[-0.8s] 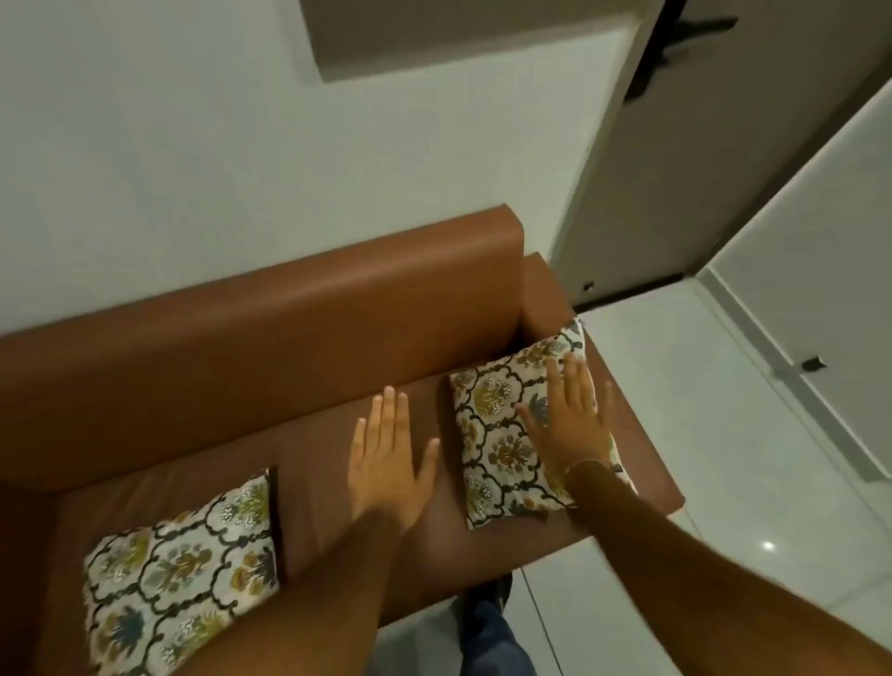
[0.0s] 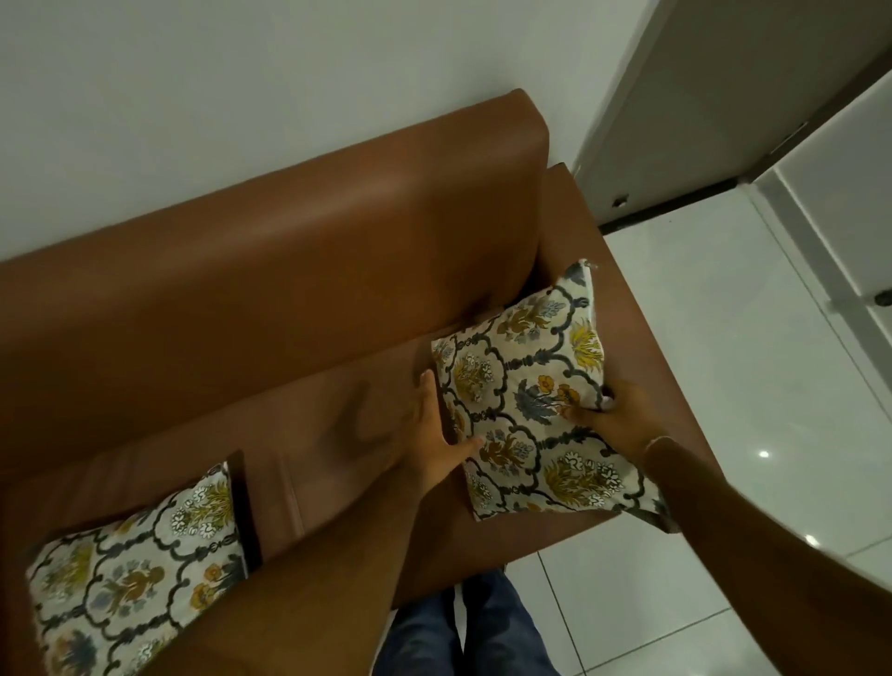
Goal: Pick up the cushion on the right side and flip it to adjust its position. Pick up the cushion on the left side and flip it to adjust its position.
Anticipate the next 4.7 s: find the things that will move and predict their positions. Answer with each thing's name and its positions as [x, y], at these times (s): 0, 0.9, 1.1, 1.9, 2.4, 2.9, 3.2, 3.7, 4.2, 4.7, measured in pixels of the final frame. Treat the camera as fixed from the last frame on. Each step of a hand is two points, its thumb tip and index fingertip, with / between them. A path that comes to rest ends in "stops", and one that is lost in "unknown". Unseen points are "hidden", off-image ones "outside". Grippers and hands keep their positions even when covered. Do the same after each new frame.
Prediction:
floral patterned cushion: [532, 404] [383, 339] [383, 337] [382, 335] [399, 334] stops
floral patterned cushion: [137, 583] [137, 583] [137, 583] [137, 583] [137, 583] [124, 615] [113, 618] [107, 593] [84, 584] outside
left hand: [486, 435]/[425, 370] [349, 389]/[311, 354] [337, 376]/[311, 357] [338, 411]/[273, 400] [217, 560]/[154, 558] [37, 625]/[39, 639] [59, 626]/[73, 622] [36, 610]/outside [30, 630]/[82, 612] outside
right hand: [563, 414]/[572, 393] [441, 250]/[483, 215] [469, 282]/[473, 285] [471, 335]/[497, 332] [308, 491]/[340, 468] [162, 603]/[212, 585] [132, 562]/[157, 474] [144, 521]/[161, 504] [73, 553]/[101, 519] [83, 478]/[120, 420]

